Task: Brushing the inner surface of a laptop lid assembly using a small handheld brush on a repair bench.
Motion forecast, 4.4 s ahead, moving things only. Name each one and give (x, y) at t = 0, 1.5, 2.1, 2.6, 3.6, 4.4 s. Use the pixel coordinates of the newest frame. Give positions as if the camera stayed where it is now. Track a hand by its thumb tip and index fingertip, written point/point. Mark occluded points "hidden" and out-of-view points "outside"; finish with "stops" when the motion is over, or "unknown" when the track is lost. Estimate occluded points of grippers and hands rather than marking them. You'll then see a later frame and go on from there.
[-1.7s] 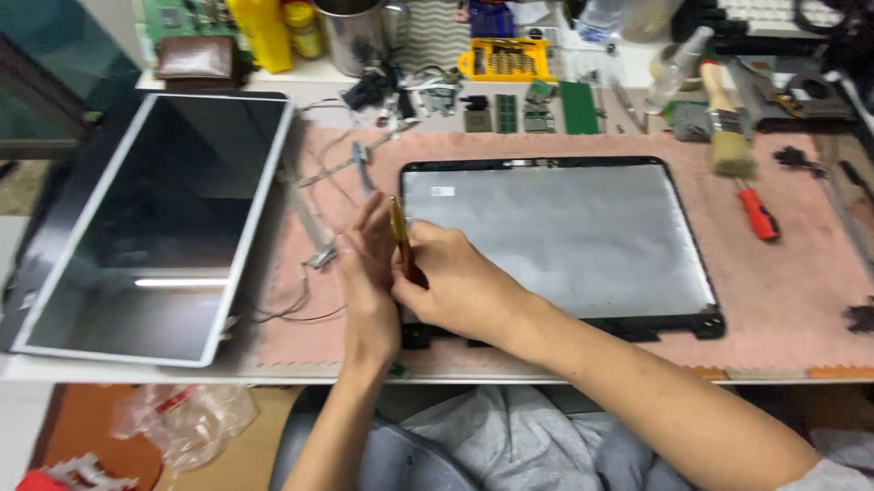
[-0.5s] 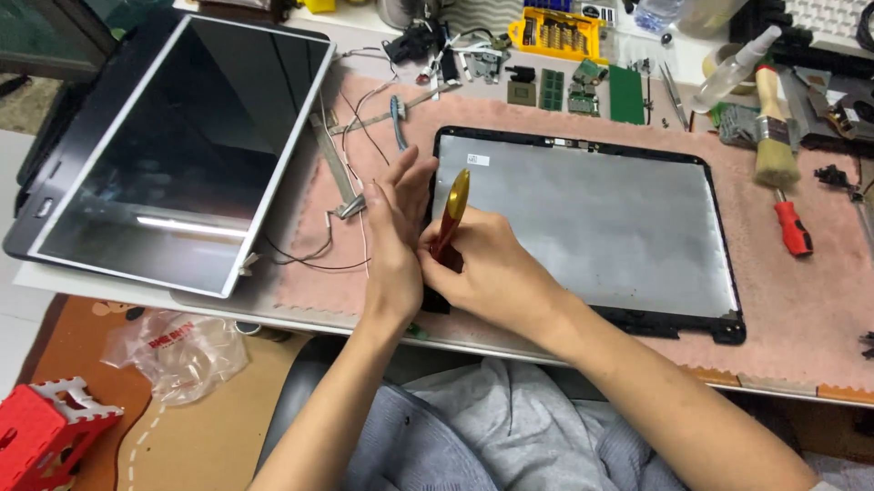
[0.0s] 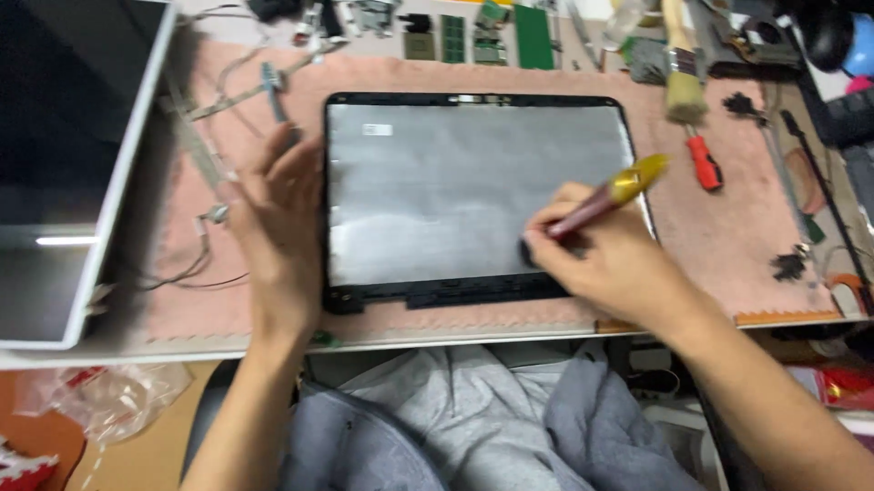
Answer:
red and yellow handled brush: (590, 211) (661, 153) (659, 122) (728, 173) (737, 215) (698, 247)
left hand: (223, 194)/(285, 128) (582, 273)/(554, 275) (581, 273)/(550, 280) (579, 271)/(551, 280) (582, 275)/(560, 270) (578, 280)/(554, 277)
right hand: (530, 238)/(534, 243) (626, 146)/(611, 127) (612, 126)/(605, 107) (640, 172)/(625, 160) (639, 210)/(636, 183) (618, 237)/(607, 229)

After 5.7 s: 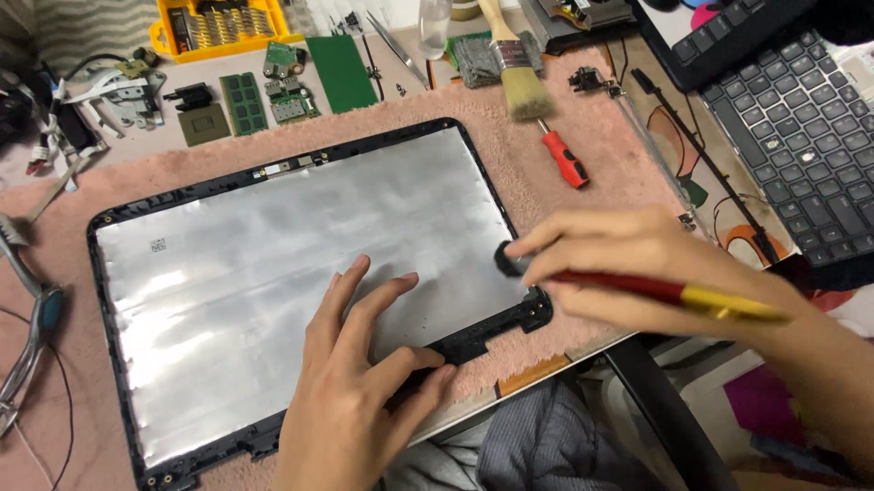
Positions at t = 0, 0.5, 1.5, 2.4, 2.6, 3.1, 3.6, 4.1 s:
red and yellow handled brush: (631, 286) (664, 313) (639, 253) (709, 239) (692, 247) (728, 235) (738, 214) (704, 235)
left hand: (453, 366)/(431, 367) (453, 363)/(436, 365) (607, 308)/(563, 214) (617, 317)/(561, 212) (620, 319)/(560, 214) (615, 325)/(556, 211) stops
right hand: (554, 294)/(525, 291) (572, 316)/(585, 330) (582, 270)/(582, 262) (612, 263)/(607, 252) (606, 277)/(620, 270) (629, 267)/(619, 241) (648, 245)/(635, 234) (615, 277)/(600, 261)

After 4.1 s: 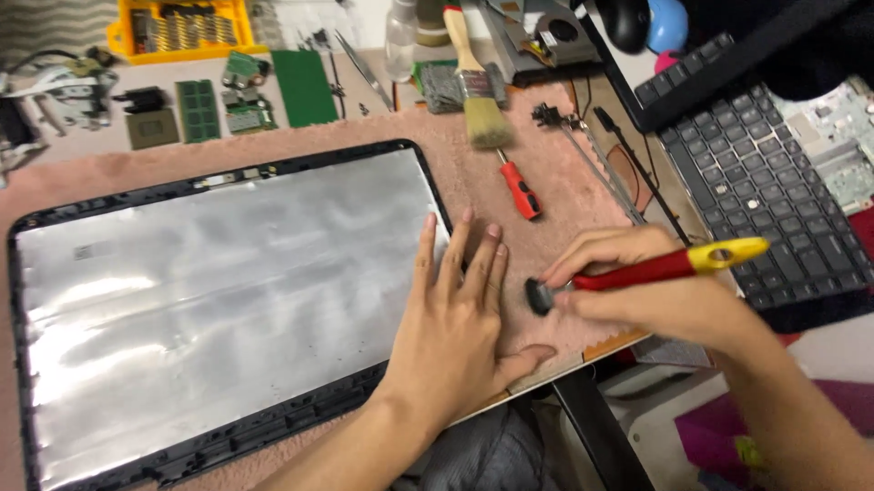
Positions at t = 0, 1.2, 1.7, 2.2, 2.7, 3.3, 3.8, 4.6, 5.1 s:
red and yellow handled brush: (642, 273) (602, 239) (503, 269) (472, 278) (422, 270) (546, 201) (529, 220) (589, 228) (398, 428)
foil-lined black laptop lid: (239, 316) (239, 316) (239, 316) (239, 316) (239, 316) (239, 316) (252, 308) (208, 232) (86, 208)
left hand: (555, 359)/(507, 243) (376, 377)/(371, 364) (316, 428)/(310, 352) (237, 382)/(255, 387) (188, 385)/(241, 372) outside/(26, 446) outside outside/(39, 344) outside/(100, 288)
right hand: (558, 308)/(544, 292) (601, 233)/(584, 218) (458, 288)/(459, 276) (423, 308)/(423, 289) (430, 266)/(418, 253) (516, 195)/(521, 192) (485, 220)/(492, 213) (535, 228)/(539, 222) (328, 404)/(354, 382)

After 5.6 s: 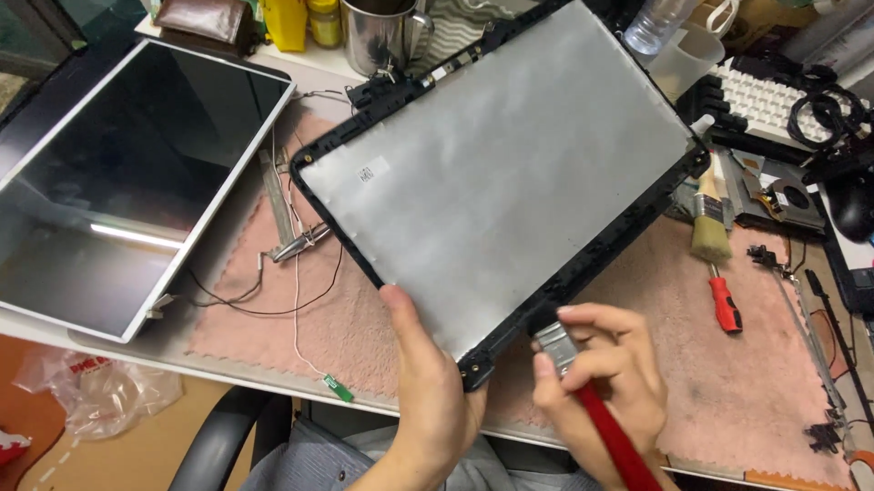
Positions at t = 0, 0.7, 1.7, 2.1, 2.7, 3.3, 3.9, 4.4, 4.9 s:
red and yellow handled brush: (605, 426) (641, 404) (633, 423) (651, 412) (638, 401) (640, 419) (654, 405) (674, 400) (680, 400)
foil-lined black laptop lid: (503, 180) (507, 174) (509, 165) (489, 168) (476, 174) (501, 167) (493, 180) (499, 177) (510, 175)
left hand: (383, 294)/(448, 248) (376, 298)/(453, 258) (369, 296)/(425, 259) (421, 296)/(415, 290) (419, 297)/(406, 280) (458, 275)/(383, 231) (425, 278)/(398, 264) (421, 281)/(396, 268) (418, 289)/(405, 278)
right hand: (541, 360)/(568, 378) (557, 349)/(589, 375) (544, 352)/(572, 376) (538, 352)/(565, 373) (526, 352)/(551, 371) (524, 356)/(549, 375) (539, 347)/(565, 367) (550, 348)/(576, 367) (571, 338)/(594, 358)

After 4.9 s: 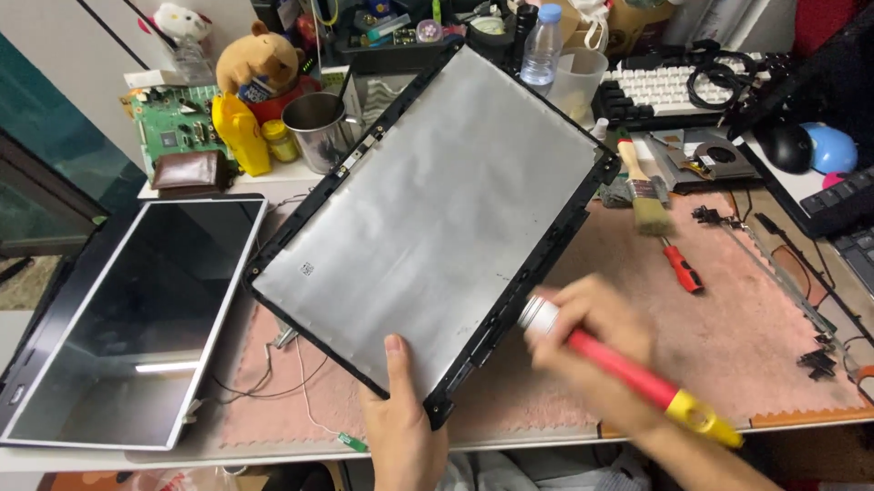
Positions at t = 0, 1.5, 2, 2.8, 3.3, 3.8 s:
red and yellow handled brush: (625, 371) (638, 370) (707, 341) (649, 342) (650, 357) (600, 317)
foil-lined black laptop lid: (437, 225) (473, 235) (483, 249) (487, 269) (394, 277) (375, 290)
left hand: (387, 339)/(385, 333) (398, 344)/(393, 312) (366, 340)/(406, 317) (482, 420)/(452, 370) (482, 357)/(514, 335) (494, 366)/(486, 333)
right hand: (525, 345)/(545, 356) (541, 338)/(567, 347) (627, 302)/(603, 323) (596, 319)/(596, 346) (553, 365)/(551, 345) (524, 347)/(521, 339)

